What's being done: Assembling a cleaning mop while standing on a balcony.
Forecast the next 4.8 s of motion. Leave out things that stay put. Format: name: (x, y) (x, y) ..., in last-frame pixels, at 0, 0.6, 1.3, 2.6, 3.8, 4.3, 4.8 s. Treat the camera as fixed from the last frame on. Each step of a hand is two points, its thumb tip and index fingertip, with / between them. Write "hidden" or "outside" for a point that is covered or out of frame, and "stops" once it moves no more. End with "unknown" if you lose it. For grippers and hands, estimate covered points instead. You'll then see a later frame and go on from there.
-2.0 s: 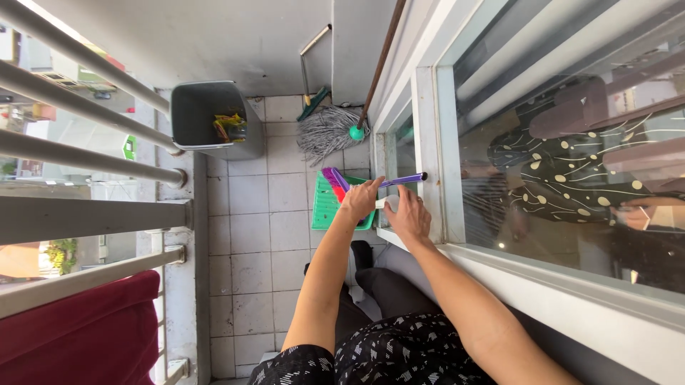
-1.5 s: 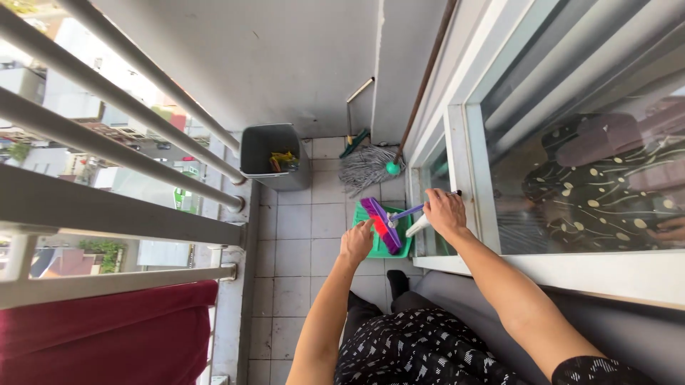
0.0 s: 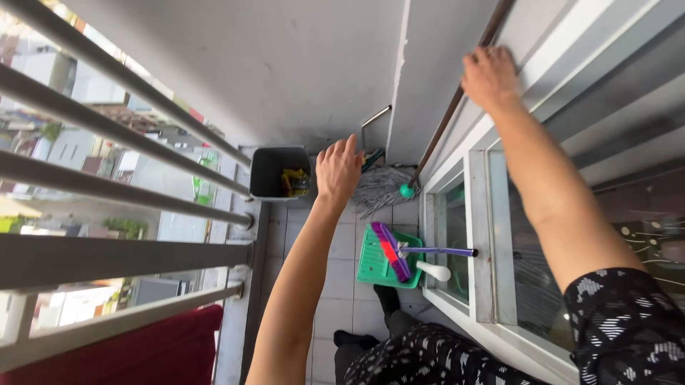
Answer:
grey string mop with wooden handle: (439, 130) (461, 101) (462, 116) (386, 205) (338, 246) (331, 284) (310, 298)
left hand: (360, 155)/(351, 138) (455, 98)/(448, 86) (488, 88)/(482, 79) (386, 176)/(385, 172) (343, 215)/(340, 215) (337, 257)/(335, 242) (344, 279)/(338, 266)
right hand: (465, 76)/(472, 60) (499, 44)/(498, 35) (502, 60)/(506, 62) (391, 168)/(396, 162) (333, 214)/(337, 206) (327, 266)/(329, 257) (325, 292)/(328, 284)

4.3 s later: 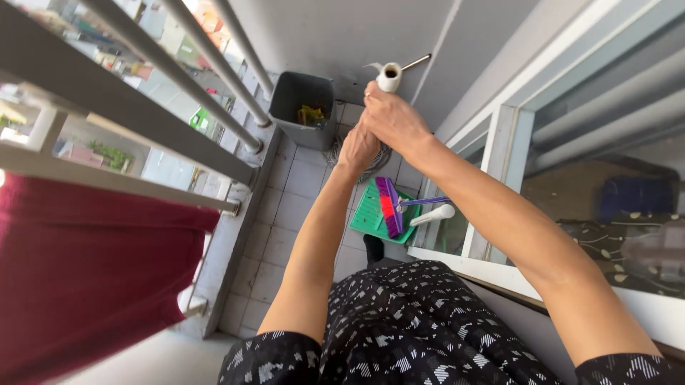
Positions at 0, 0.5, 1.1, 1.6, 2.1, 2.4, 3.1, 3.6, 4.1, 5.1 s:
grey string mop with wooden handle: (366, 150) (347, 157) (322, 202) (341, 213) (323, 250) (310, 272) (280, 308) (268, 326) (259, 307) (272, 261)
left hand: (374, 126)/(373, 114) (382, 143)/(377, 130) (366, 171)/(361, 152) (367, 198)/(359, 190) (352, 237)/(344, 231) (340, 258)/(331, 253) (319, 291)/(310, 287) (308, 309)/(299, 306) (297, 292)/(288, 289) (272, 308)/(263, 307)
right hand: (381, 110)/(383, 102) (378, 130)/(381, 123) (318, 184)/(307, 179) (337, 205)/(351, 202) (324, 267)/(337, 260) (307, 296)/(320, 288) (284, 349)/(294, 338) (277, 379)/(282, 365) (269, 347)/(271, 336) (290, 258)/(290, 263)

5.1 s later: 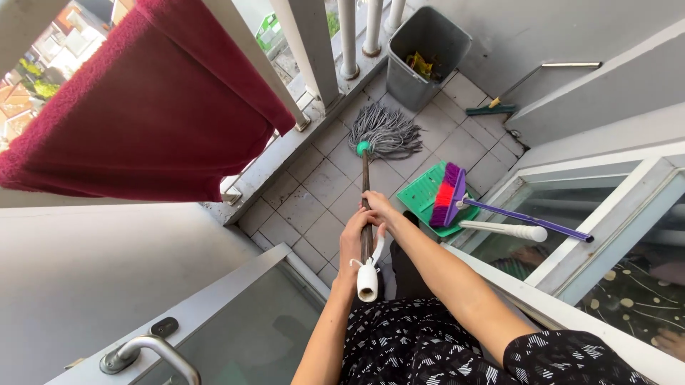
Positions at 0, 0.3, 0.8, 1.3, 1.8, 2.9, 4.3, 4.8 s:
grey string mop with wooden handle: (366, 184) (365, 182) (370, 175) (371, 171) (369, 161) (361, 196) (344, 199) (341, 190)
left hand: (385, 226)/(375, 221) (378, 216)/(375, 215) (382, 195)/(377, 188) (385, 190)/(381, 183) (384, 188)/(380, 181) (372, 234)/(370, 227) (355, 229)/(350, 225) (351, 215)/(346, 213)
right hand: (363, 192)/(361, 197) (362, 193)/(361, 197) (367, 181)/(366, 184) (369, 179)/(368, 182) (371, 168)/(371, 170) (365, 203)/(363, 205) (349, 204)/(349, 205) (345, 193)/(345, 195)

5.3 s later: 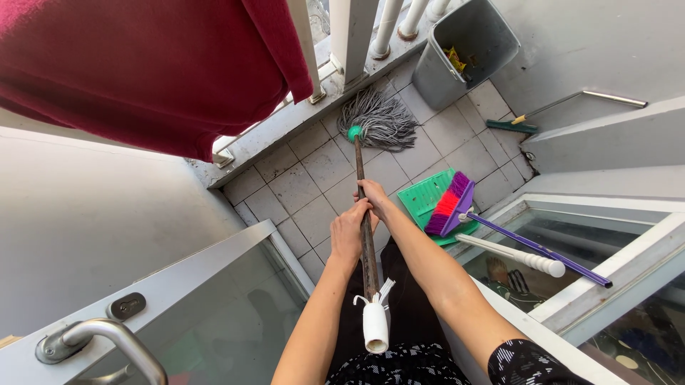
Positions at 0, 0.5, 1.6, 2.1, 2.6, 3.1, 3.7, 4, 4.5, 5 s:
grey string mop with wooden handle: (361, 178) (362, 182) (362, 185) (364, 201) (364, 221) (358, 229) (348, 221) (341, 216) (335, 211) (342, 223)
left hand: (375, 213)/(369, 208) (375, 219)/(370, 214) (384, 229)/(378, 235) (391, 246)/(384, 249) (392, 273)/(383, 279) (386, 286)/(379, 291) (366, 269)/(360, 274) (357, 262)/(351, 267) (350, 256)/(345, 262) (367, 273)/(360, 276)
right hand: (360, 181)/(357, 184) (363, 188)/(359, 193) (367, 186)/(364, 192) (366, 206)/(362, 216) (364, 226)/(365, 227) (356, 237)/(358, 237) (345, 227)/(347, 227) (338, 223)/(341, 222) (334, 215)/(335, 216) (345, 223)/(347, 225)

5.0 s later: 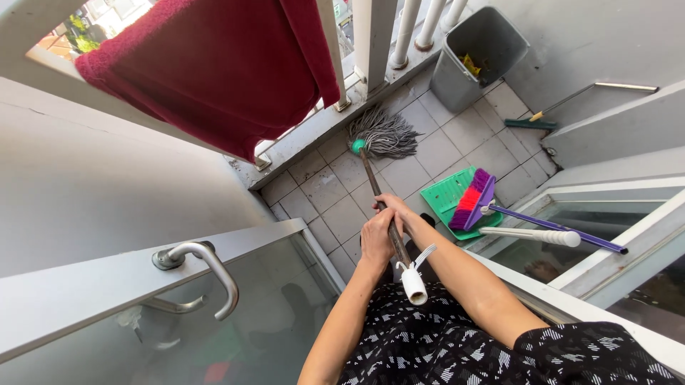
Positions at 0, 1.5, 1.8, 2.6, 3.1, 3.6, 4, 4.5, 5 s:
grey string mop with wooden handle: (376, 189) (372, 201) (367, 200) (358, 199) (367, 201) (375, 203) (373, 207) (358, 213) (349, 223)
left hand: (399, 215)/(394, 220) (390, 226)/(388, 227) (385, 225)/(383, 227) (376, 224)/(372, 218) (391, 225)/(384, 223) (399, 227)/(394, 226) (395, 234)/(390, 233) (378, 245)/(373, 242) (366, 256)/(363, 253)
right hand: (376, 196)/(378, 199) (369, 207)/(370, 209) (365, 205)/(365, 207) (361, 199)/(360, 209) (371, 201)/(371, 206) (375, 203)/(375, 206) (372, 209)/(372, 210) (362, 216)/(360, 217) (353, 226)/(352, 227)

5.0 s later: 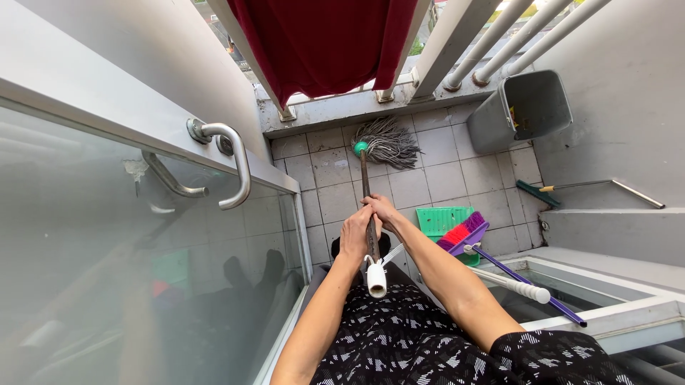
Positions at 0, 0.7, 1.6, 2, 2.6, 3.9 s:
grey string mop with wooden handle: (366, 189) (346, 197) (328, 200) (333, 202) (344, 202) (367, 203)
left hand: (376, 216)/(374, 212) (352, 223)/(350, 214) (339, 227)/(337, 223) (349, 227)/(345, 225) (365, 226)/(361, 225) (389, 227)/(384, 226)
right hand: (363, 199)/(361, 200) (340, 207)/(340, 208) (325, 213)/(325, 213) (332, 212)/(333, 214) (345, 211)/(344, 213) (367, 209)/(366, 210)

